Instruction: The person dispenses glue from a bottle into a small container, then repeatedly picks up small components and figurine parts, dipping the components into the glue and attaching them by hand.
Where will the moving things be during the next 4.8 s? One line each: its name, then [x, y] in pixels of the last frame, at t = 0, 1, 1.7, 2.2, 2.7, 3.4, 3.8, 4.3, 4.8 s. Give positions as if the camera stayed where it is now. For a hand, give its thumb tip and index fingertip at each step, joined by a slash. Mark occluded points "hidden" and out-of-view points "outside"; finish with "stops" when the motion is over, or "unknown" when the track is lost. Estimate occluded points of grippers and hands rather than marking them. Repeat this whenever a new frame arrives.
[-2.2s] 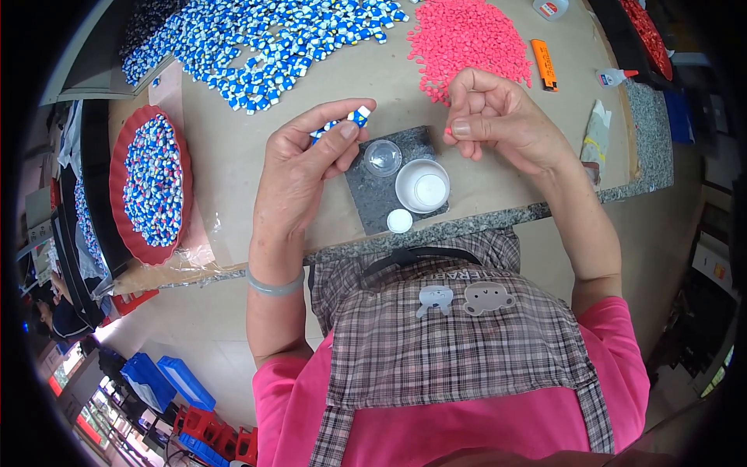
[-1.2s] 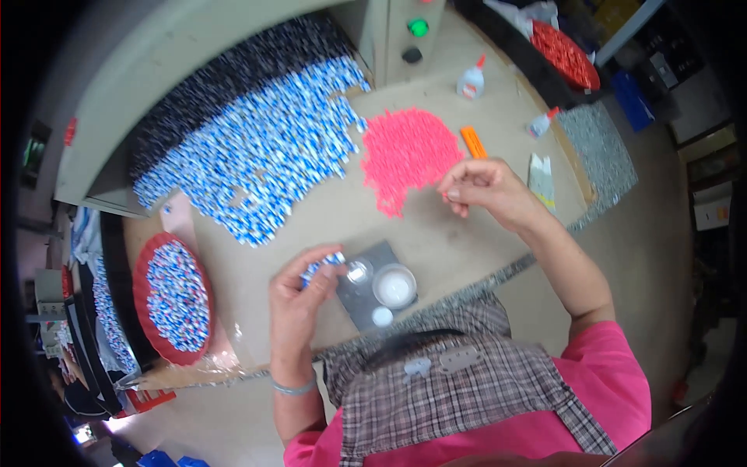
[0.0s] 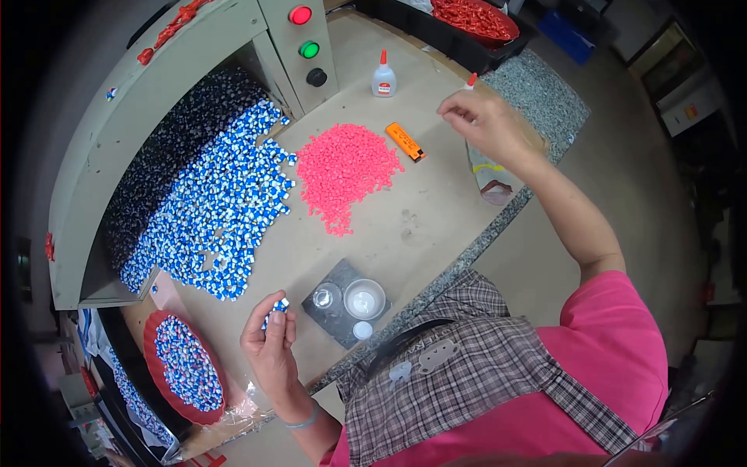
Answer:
bunch of blue and white figurine parts: [275, 312] [291, 309] stops
small pink component: hidden hidden hidden hidden hidden [381, 209] [381, 224] hidden hidden
left hand: [278, 310]/[278, 293] [295, 307]/[294, 288] [296, 305]/[297, 287] [297, 304]/[297, 286] [296, 303]/[297, 285] [294, 302]/[295, 284] [297, 303]/[298, 285] [294, 306]/[295, 286] [300, 307]/[299, 285]
right hand: [451, 113]/[447, 108] [403, 169]/[397, 163] [391, 184]/[383, 182] [390, 202]/[386, 197] [391, 194]/[387, 189] [398, 200]/[395, 196] [392, 215]/[387, 212] [385, 226]/[385, 222] [387, 230]/[385, 224]

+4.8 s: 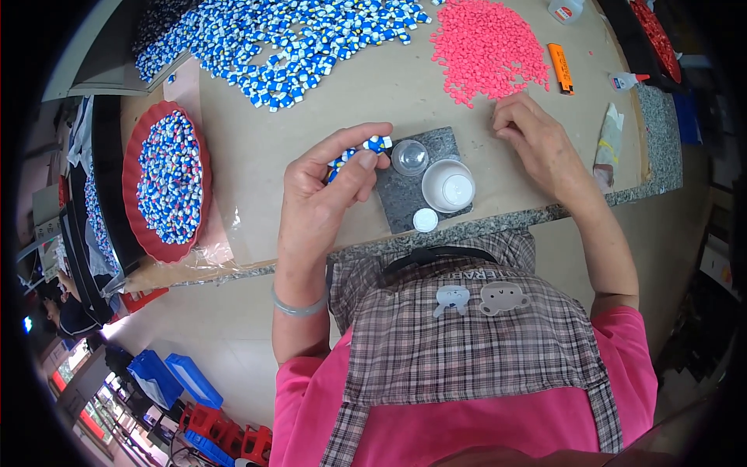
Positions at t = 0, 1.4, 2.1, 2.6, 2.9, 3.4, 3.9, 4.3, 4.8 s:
bunch of blue and white figurine parts: [356, 153] [370, 163] [426, 190] [449, 179] [375, 157] [328, 131] [342, 102] [354, 80] [349, 127]
small pink component: hidden [469, 193] [461, 179] [459, 178] [380, 147] hidden hidden hidden hidden
small pink component: hidden hidden hidden hidden hidden hidden hidden [482, 124] [485, 155]
left hand: [372, 155]/[384, 128] [385, 161]/[397, 139] [441, 187]/[454, 158] [446, 184]/[461, 157] [375, 159]/[394, 137] [323, 84]/[348, 75] [400, 41]/[402, 32] [375, 74]/[385, 61] [372, 127]/[374, 102]
right hand: [506, 132]/[509, 125] [476, 187]/[499, 176] [471, 177]/[495, 156] [468, 175]/[486, 164] [503, 126]/[509, 117] [476, 110]/[481, 107] [480, 118]/[487, 114] [488, 126]/[493, 124] [489, 156]/[498, 141]

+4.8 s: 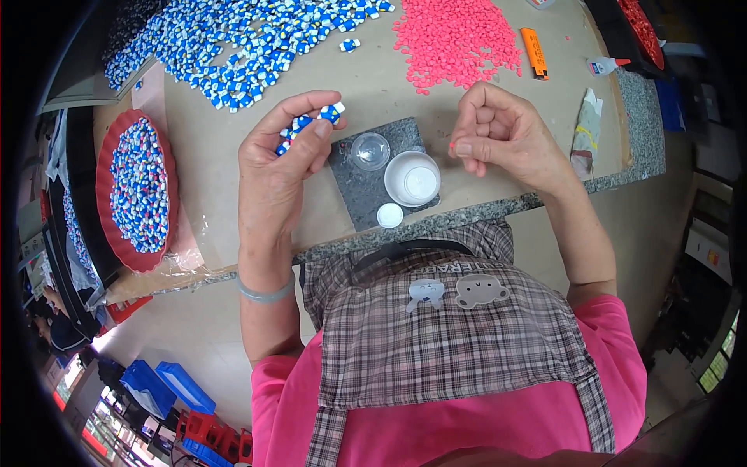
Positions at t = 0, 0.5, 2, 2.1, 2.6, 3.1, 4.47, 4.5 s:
bunch of blue and white figurine parts: [307, 124] [324, 149] [251, 165] [260, 162] [292, 155] [294, 151] [310, 164] [310, 164]
small pink component: [453, 146] [441, 182] [329, 172] stops
left hand: [330, 122]/[333, 96] [350, 147]/[353, 123] [269, 155]/[267, 132] [279, 153]/[278, 130] [316, 146]/[314, 124] [322, 147]/[321, 122] [341, 160]/[342, 132] [342, 161]/[343, 133]
right hand: [457, 147]/[466, 130] [443, 180]/[462, 162] [477, 103]/[477, 95] [467, 103]/[465, 93] [434, 95]/[439, 91] [448, 107]/[450, 103] [445, 175]/[464, 151] [445, 176]/[464, 152]

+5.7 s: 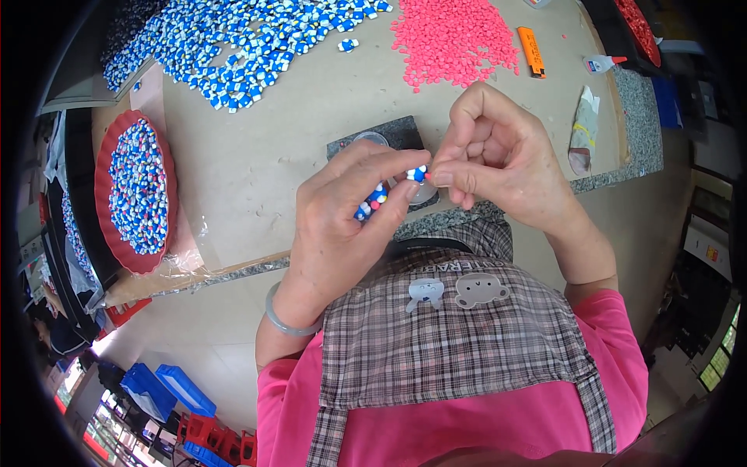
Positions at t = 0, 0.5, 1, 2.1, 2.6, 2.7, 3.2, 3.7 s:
bunch of blue and white figurine parts: [384, 194] [393, 190] [374, 187] [149, 190] hidden hidden hidden hidden
single blue and white figurine part: [348, 46] [348, 46] [348, 46] [348, 46] [348, 46] [348, 46] [350, 45] [334, 52]
small pink component: hidden hidden hidden hidden hidden hidden [448, 127] [452, 143]
left hand: [407, 187]/[419, 158] [406, 178]/[419, 156] [404, 181]/[415, 155] [156, 166]/[153, 153] [120, 178]/[113, 174] [125, 171]/[115, 166] [344, 55]/[350, 40] [335, 59]/[342, 50]
right hand: [437, 170]/[461, 143] [432, 168]/[454, 146] [430, 160]/[459, 135] [429, 95]/[424, 88] [447, 96]/[448, 89] [450, 99]/[449, 93] [459, 119]/[446, 115] [459, 135]/[453, 134]

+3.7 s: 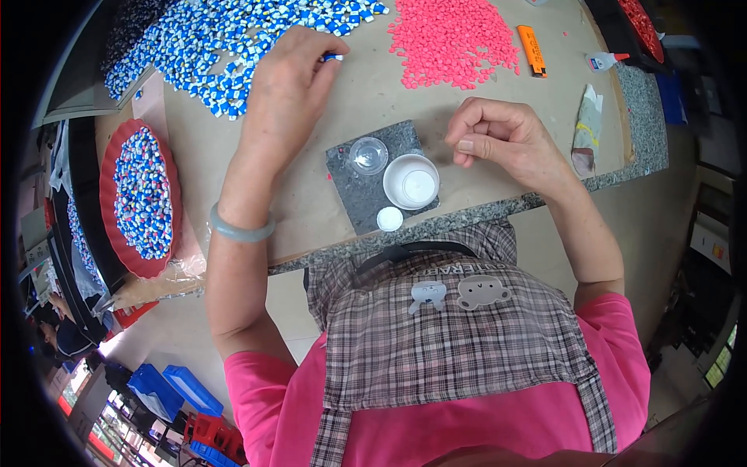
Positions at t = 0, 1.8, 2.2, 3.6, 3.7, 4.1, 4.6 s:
single blue and white figurine part: [331, 57] [362, 160] [360, 159] [325, 162] [329, 163] [333, 172] [328, 174]
folded stained rag with yellow band: [587, 130] [587, 130] [587, 130] [587, 130] [593, 130] [588, 126] [469, 150]
small pink component: [453, 146] [428, 184] hidden [528, 186] stops
left hand: [332, 65]/[339, 55] [360, 171]/[358, 146] [358, 172]/[356, 147] [323, 171]/[315, 150] [325, 170]/[319, 150] [330, 180]/[322, 160] [325, 185]/[318, 164]
right hand: [459, 139]/[452, 137] [442, 183]/[437, 171] [434, 189]/[434, 180] [583, 135]/[576, 129] [588, 142]/[584, 133] [585, 144]/[588, 129] [470, 177]/[466, 167]

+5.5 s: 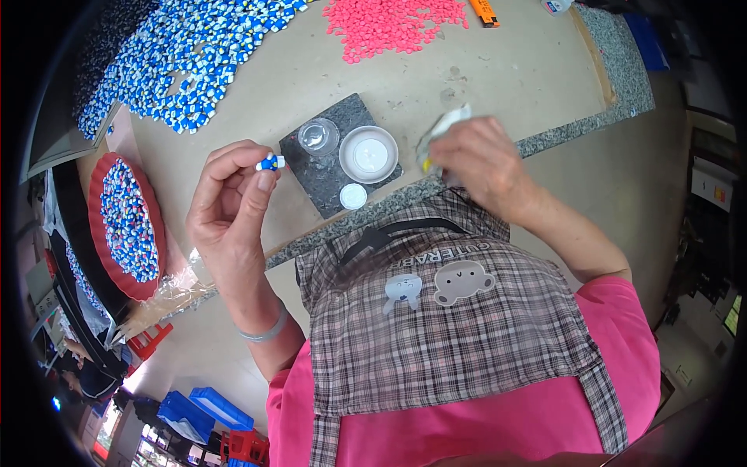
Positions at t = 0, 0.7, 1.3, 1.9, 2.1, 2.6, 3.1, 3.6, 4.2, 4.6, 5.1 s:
folded stained rag with yellow band: [444, 140] [480, 118] [551, 79] [561, 81] stops
small pink component: hidden hidden hidden [469, 27] [460, 26] [461, 47] [449, 65] [433, 90] [421, 117] [407, 136] [404, 135]
left hand: [272, 172]/[263, 153] [275, 166]/[270, 141] [274, 167]/[271, 145] [279, 164]/[274, 142] [280, 165]/[276, 144] [271, 168]/[265, 147] [267, 171]/[262, 148] [264, 165]/[258, 142] unknown
right hand: [450, 161]/[443, 151] [501, 128]/[494, 120] [555, 64]/[559, 59] [479, 37]/[483, 31] [470, 32]/[476, 29] [475, 50]/[471, 41] [470, 49]/[474, 44] [440, 89]/[448, 90] [425, 111]/[418, 113] [416, 139]/[411, 134] [412, 139]/[408, 127]

